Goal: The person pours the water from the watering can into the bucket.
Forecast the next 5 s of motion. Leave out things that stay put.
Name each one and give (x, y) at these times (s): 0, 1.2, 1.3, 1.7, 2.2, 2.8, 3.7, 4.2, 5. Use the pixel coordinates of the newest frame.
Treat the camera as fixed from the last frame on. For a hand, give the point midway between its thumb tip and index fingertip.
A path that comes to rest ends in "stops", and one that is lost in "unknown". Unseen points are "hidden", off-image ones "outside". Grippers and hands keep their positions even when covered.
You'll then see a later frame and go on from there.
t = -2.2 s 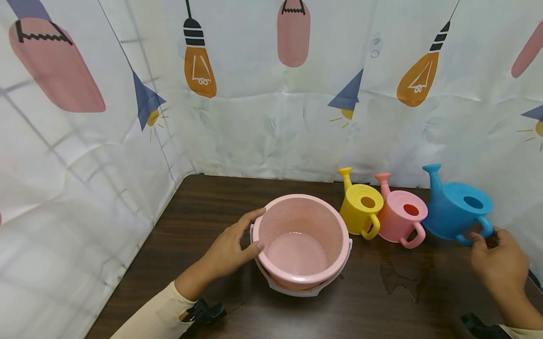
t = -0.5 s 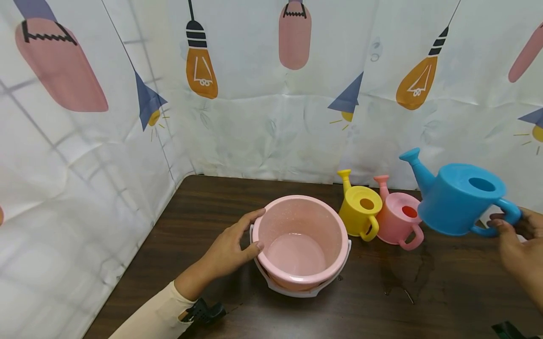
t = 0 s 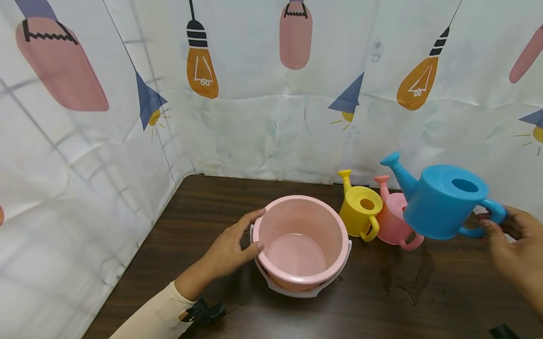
blue watering can: (443, 202) (405, 205) (403, 205) (394, 208) (386, 211) (377, 213) (369, 214) (366, 214) (364, 214)
right hand: (488, 212) (450, 207) (447, 207) (436, 207) (425, 205) (417, 205) (404, 202) (398, 201) (394, 198)

